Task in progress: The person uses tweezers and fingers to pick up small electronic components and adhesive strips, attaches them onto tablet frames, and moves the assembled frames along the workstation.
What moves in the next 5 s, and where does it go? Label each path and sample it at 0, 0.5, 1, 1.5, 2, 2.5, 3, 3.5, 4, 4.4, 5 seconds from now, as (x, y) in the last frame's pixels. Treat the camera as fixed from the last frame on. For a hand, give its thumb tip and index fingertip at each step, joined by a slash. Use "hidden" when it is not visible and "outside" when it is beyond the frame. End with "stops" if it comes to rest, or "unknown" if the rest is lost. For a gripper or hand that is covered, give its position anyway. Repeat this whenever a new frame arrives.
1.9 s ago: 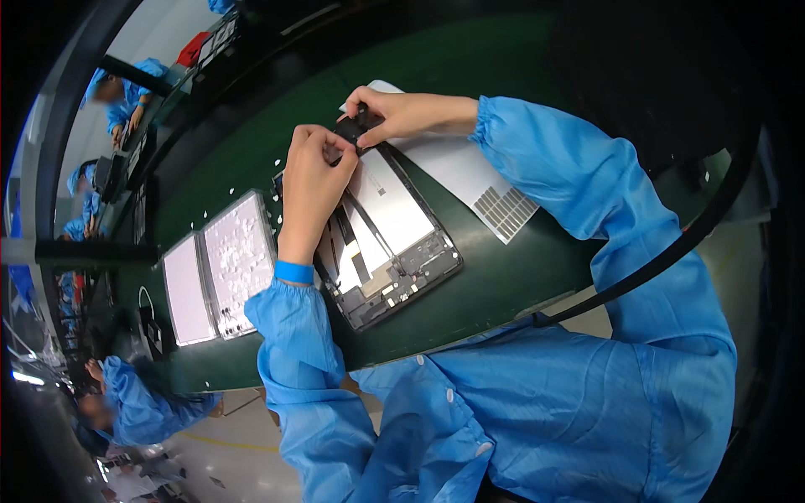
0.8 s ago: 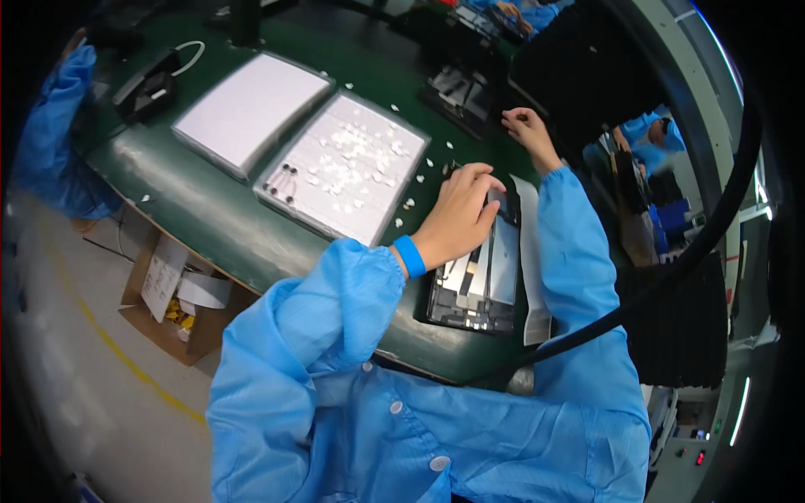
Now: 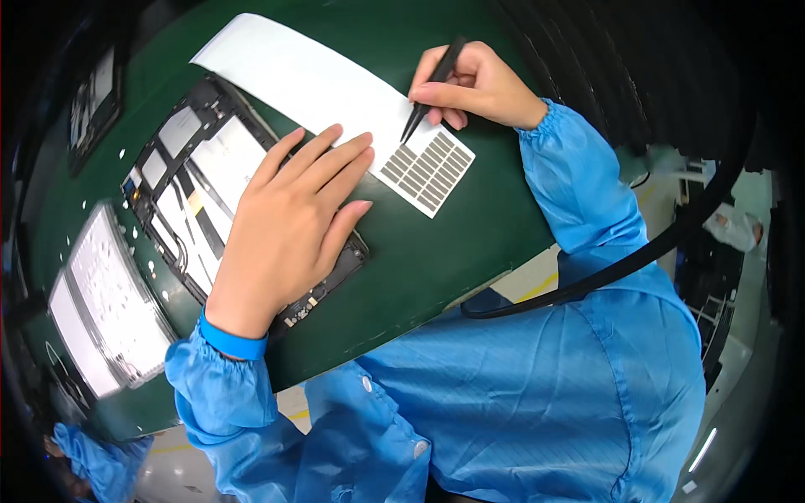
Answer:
black tweezers: (431, 91) (438, 40) (166, 89) (152, 99) (425, 79) (412, 90) (245, 38) (217, 61) (150, 81) (97, 315) (83, 302)
left hand: (364, 203)/(367, 157) (207, 148)/(214, 85) (148, 206)/(134, 175) (151, 213)/(160, 193) (331, 194)/(340, 148) (344, 191)/(358, 147) (191, 174)/(192, 154) (195, 159)/(195, 130) (208, 264)/(192, 234) (186, 332)/(194, 341) (123, 372)/(123, 372)
right hand: (418, 90)/(417, 95) (449, 23)/(425, 35) (146, 105)/(170, 107) (131, 119)/(158, 130) (416, 76)/(409, 84) (400, 96)/(398, 98) (231, 36)/(243, 52) (201, 63)/(216, 72) (139, 107)/(123, 110) (123, 341)/(104, 325) (102, 334)/(90, 312)

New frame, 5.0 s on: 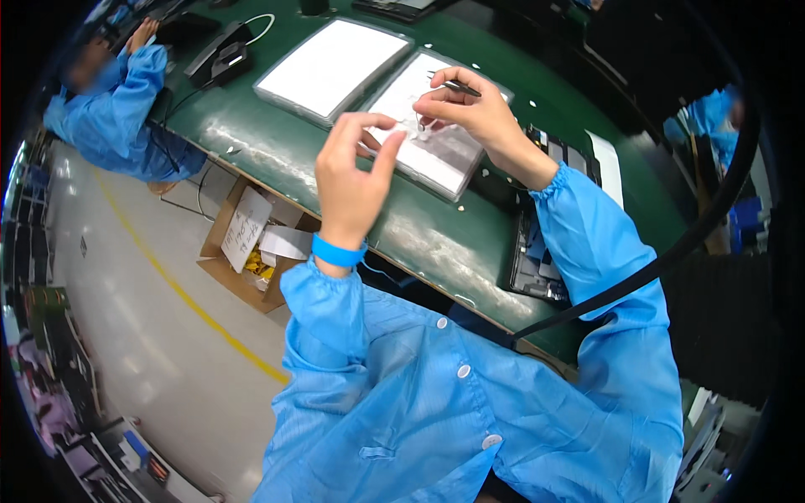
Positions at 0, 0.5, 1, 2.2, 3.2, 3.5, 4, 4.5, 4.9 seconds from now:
tablet frame: (543, 233) (543, 233) (543, 233) (543, 233) (543, 233) (543, 233) (543, 233) (594, 172) (533, 45)
black tweezers: (455, 86) (480, 96) (488, 90) (611, 171) (604, 166) (599, 160) (613, 191) (660, 181) (589, 58)
small round component with wires: (421, 127) (443, 128) (439, 134) (586, 179) (582, 185) (577, 182) hidden hidden hidden
left hand: (394, 130)/(392, 130) (439, 136)/(432, 126) (436, 135)/(430, 130) (589, 177)/(586, 170) (580, 185)/(575, 178) (577, 181)/(571, 174) (571, 173)/(566, 162) (572, 154)/(563, 117) (595, 178)/(596, 153)
right hand: (423, 105)/(430, 88) (447, 111)/(448, 96) (455, 100)/(458, 89) (585, 182)/(595, 160) (584, 184)/(587, 160) (575, 183)/(581, 156) (597, 190)/(609, 180) (637, 171)/(645, 166) (564, 50)/(578, 49)

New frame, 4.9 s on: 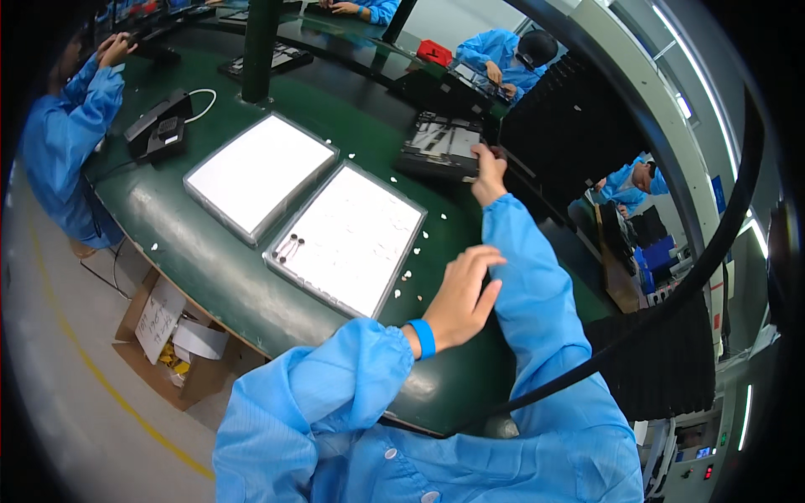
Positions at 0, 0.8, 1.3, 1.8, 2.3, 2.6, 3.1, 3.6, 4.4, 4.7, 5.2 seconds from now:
tablet frame: (443, 147) (379, 111) stops
tablet frame: hidden hidden hidden hidden hidden hidden hidden (437, 254) (529, 336) stops
stack of tablet frames in black foam trays: hidden (410, 80) (410, 80) (431, 85) (464, 92) (542, 161) (484, 323) (406, 286) (415, 309) stops
black tweezers: (496, 153) hidden hidden hidden hidden hidden hidden (528, 320) (554, 326) (547, 327) (553, 318)
left hand: (499, 284)/(500, 259) (494, 362)/(499, 351) (490, 370)/(494, 361) (485, 376)/(493, 366) (492, 341)/(495, 346) (473, 291)/(493, 305) (492, 334)/(515, 361) (399, 209)/(397, 208) (282, 402)/(279, 400) (271, 400)/(270, 396) (263, 390)/(271, 376)
right hand: (472, 149)/(485, 145) (438, 120)/(419, 97) (451, 127)/(448, 121) (454, 113)/(473, 83) (510, 89)/(549, 79) (621, 200)/(613, 171) (594, 336)/(586, 263) (528, 331)/(525, 319) (551, 317)/(548, 311) (541, 321)/(542, 311) (550, 316)/(548, 305)

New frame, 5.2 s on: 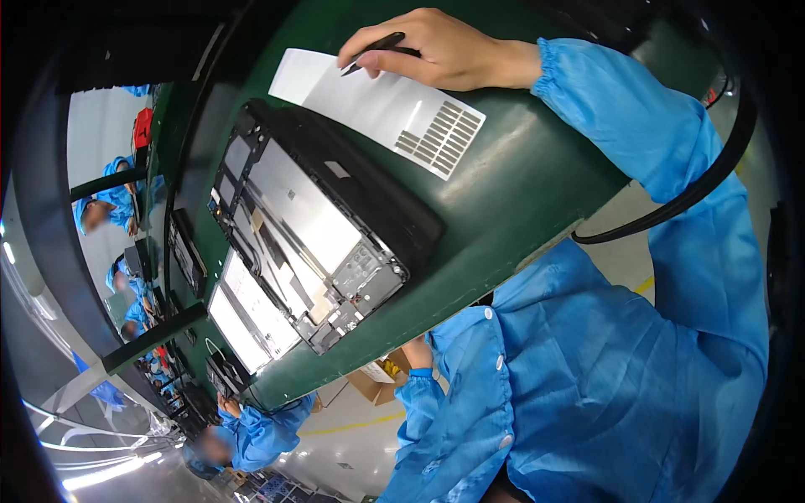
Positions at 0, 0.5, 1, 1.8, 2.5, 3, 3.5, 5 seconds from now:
black tweezers: (375, 53) (394, 36) (410, 71) (432, 49) (430, 76) (438, 72) (423, 70) (206, 101)
left hand: (422, 324)/(414, 312) (297, 407)/(306, 405) (363, 155)/(388, 129) (261, 194)/(277, 170) (358, 160)/(395, 145) (373, 154)/(401, 142) (364, 151)/(393, 139) (233, 217)/(246, 183)
right hand: (362, 67)/(347, 62) (384, 44)/(379, 47) (399, 88)/(409, 91) (423, 42)/(426, 54) (421, 89)/(427, 92) (430, 89)/(434, 91) (414, 74)/(417, 79) (198, 136)/(218, 126)

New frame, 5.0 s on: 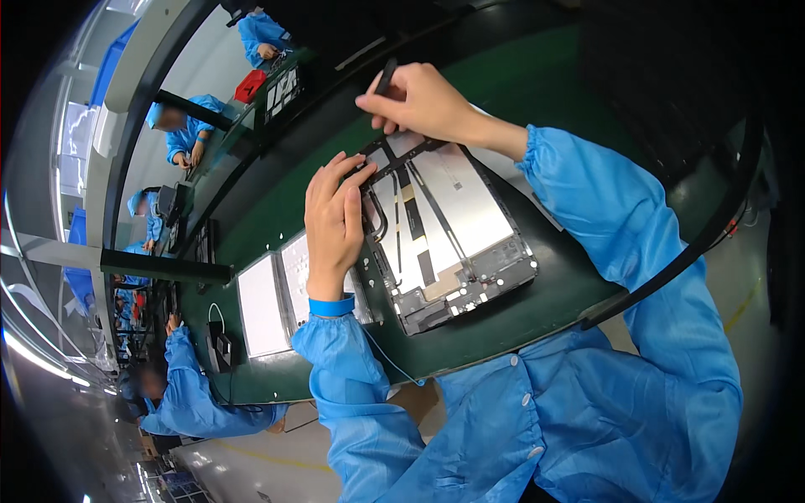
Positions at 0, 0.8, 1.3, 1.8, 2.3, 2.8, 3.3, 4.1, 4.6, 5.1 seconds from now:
black tweezers: (382, 86) (528, 148) (476, 70) (420, 86) (422, 52) (287, 316) (260, 286) (267, 263) (257, 199) (401, 63)
small round component with wires: hidden hidden hidden hidden hidden (300, 334) (283, 318) (306, 312) (255, 253) (383, 121)
left hand: (355, 184)/(372, 167) (474, 190)/(493, 186) (369, 134)/(383, 128) (390, 153)/(394, 136) (344, 189)/(344, 164) (280, 340)/(278, 329) (284, 327)/(276, 323) (302, 314)/(298, 312) (261, 252)/(255, 250) (372, 124)/(367, 118)
right hand: (364, 106)/(375, 110) (518, 153)/(521, 160) (474, 62)/(472, 80) (406, 83)/(419, 97) (400, 63)/(388, 59) (306, 312)/(295, 323) (279, 311)/(272, 300) (271, 289)/(270, 275) (251, 234)/(252, 219) (381, 102)/(388, 85)

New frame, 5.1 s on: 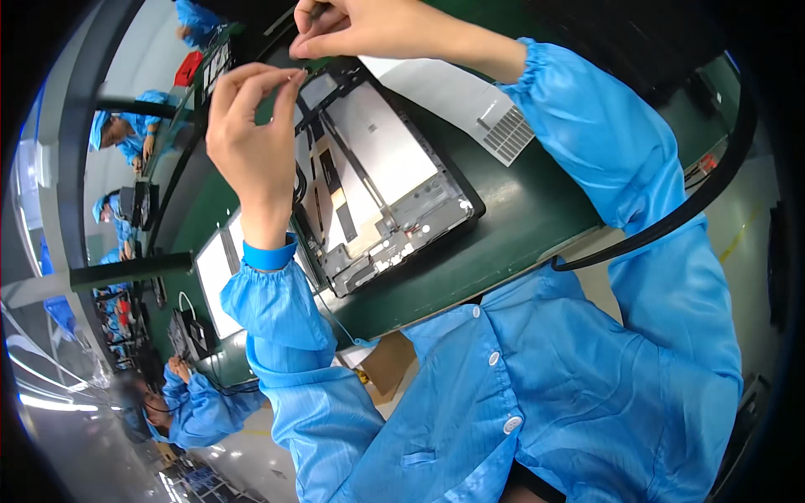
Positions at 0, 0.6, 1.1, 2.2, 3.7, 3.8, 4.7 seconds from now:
tablet frame: (371, 182) (371, 182) (371, 182) (258, 78) (244, 118) stops
black tweezers: (320, 10) (351, 43) (363, 43) hidden (478, 68) (485, 66) (503, 69)
white sheet of adhesive strips: (453, 101) (453, 101) (453, 101) (453, 101) (453, 101) (453, 101) (446, 53)
small round component with wires: (303, 73) (349, 77) (351, 82) hidden hidden hidden hidden
left hand: (294, 78)/(286, 74) (351, 84)/(343, 86) (345, 82)/(337, 86) (361, 141)/(315, 140) (411, 164)/(415, 150) (437, 164)/(438, 153) (429, 77)/(417, 62)
right hand: (301, 54)/(308, 35) (347, 74)/(339, 54) (353, 75)/(352, 47) (268, 34)/(270, 20) (476, 65)/(471, 67) (479, 72)/(475, 73) (464, 79)/(462, 62)

